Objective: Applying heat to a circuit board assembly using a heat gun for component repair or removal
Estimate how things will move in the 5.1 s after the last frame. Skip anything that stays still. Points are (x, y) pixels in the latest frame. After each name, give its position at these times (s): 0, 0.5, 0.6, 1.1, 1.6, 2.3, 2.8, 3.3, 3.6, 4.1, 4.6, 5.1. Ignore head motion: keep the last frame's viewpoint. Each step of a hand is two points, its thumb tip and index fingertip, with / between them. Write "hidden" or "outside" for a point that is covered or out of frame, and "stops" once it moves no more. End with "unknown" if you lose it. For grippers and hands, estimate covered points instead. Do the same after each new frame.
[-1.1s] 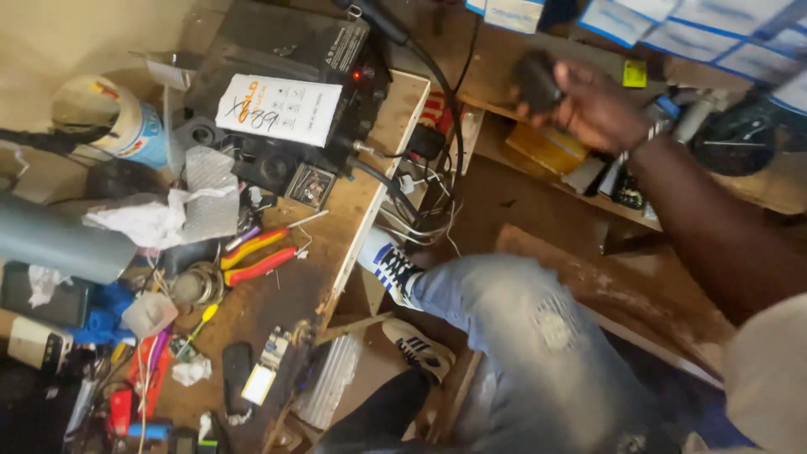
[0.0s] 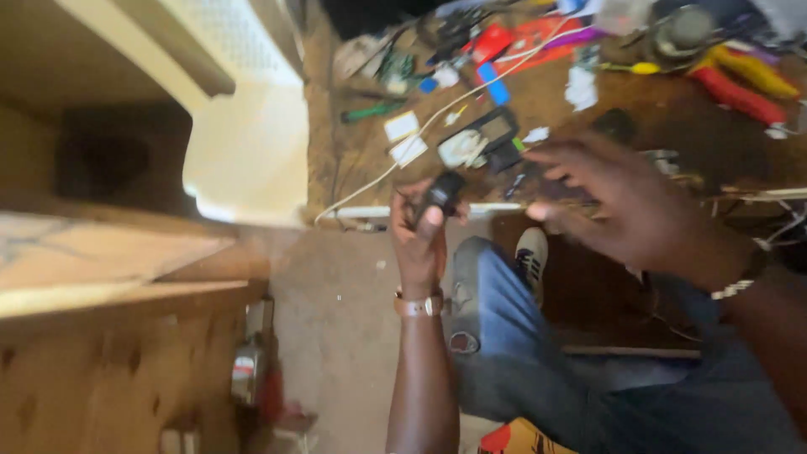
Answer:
black earbud charging case: (441, 194) (412, 195) (375, 213) (298, 220) (317, 194) (281, 175) (269, 144) (404, 292) (467, 328) (416, 316) (447, 307) (507, 326)
black charging cable: hidden (335, 159) (335, 159) (335, 159) (332, 143) (290, 122) (321, 153) (478, 259) (552, 331) (497, 229) (641, 274) (678, 275)
left hand: (440, 213)/(429, 191) (434, 191)/(415, 183) (387, 202)/(372, 193) (317, 210)/(301, 198) (338, 196)/(318, 195) (304, 175)/(284, 163) (276, 117)/(270, 125) (422, 269)/(405, 259) (508, 328)/(487, 313) (441, 301)/(416, 285) (407, 305)/(435, 256) (502, 335)/(485, 246)
right hand: (539, 220)/(525, 158) (524, 273)/(504, 225) (529, 276)/(511, 229) (552, 286)/(527, 234) (554, 286)/(531, 236) (553, 278)/(534, 239) (422, 263)/(408, 248) (496, 266)/(464, 226) (508, 272)/(484, 220) (576, 402)/(527, 332) (615, 438)/(610, 409) (570, 367)/(563, 349)

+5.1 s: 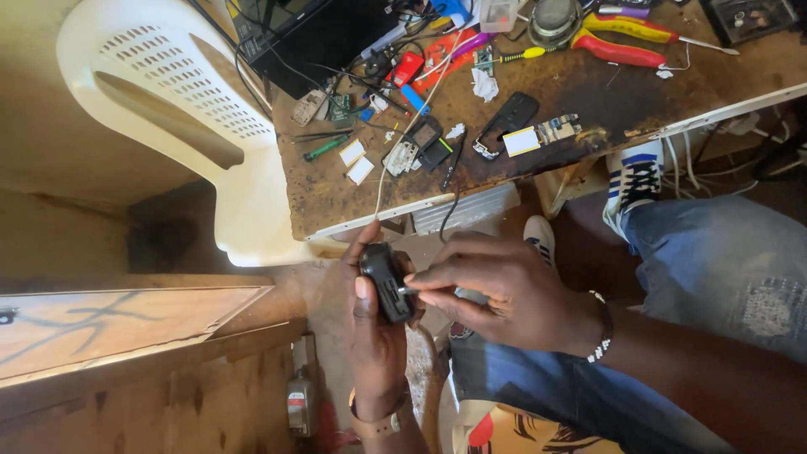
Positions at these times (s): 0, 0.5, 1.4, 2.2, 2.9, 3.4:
black earbud charging case: (387, 281) (391, 281) (392, 260) (373, 267) (379, 277) (394, 273)
black charging cable: (451, 208) (459, 207) (445, 229) (442, 204) (428, 207) (424, 203)
left hand: (359, 282)/(376, 227) (375, 280)/(372, 229) (368, 250)/(383, 215) (353, 265)/(366, 223) (411, 283)/(363, 241) (425, 279)/(377, 244)
right hand: (421, 298)/(409, 284) (420, 289)/(414, 277) (443, 276)/(425, 213) (457, 247)/(440, 217) (441, 264)/(428, 240) (435, 278)/(418, 246)

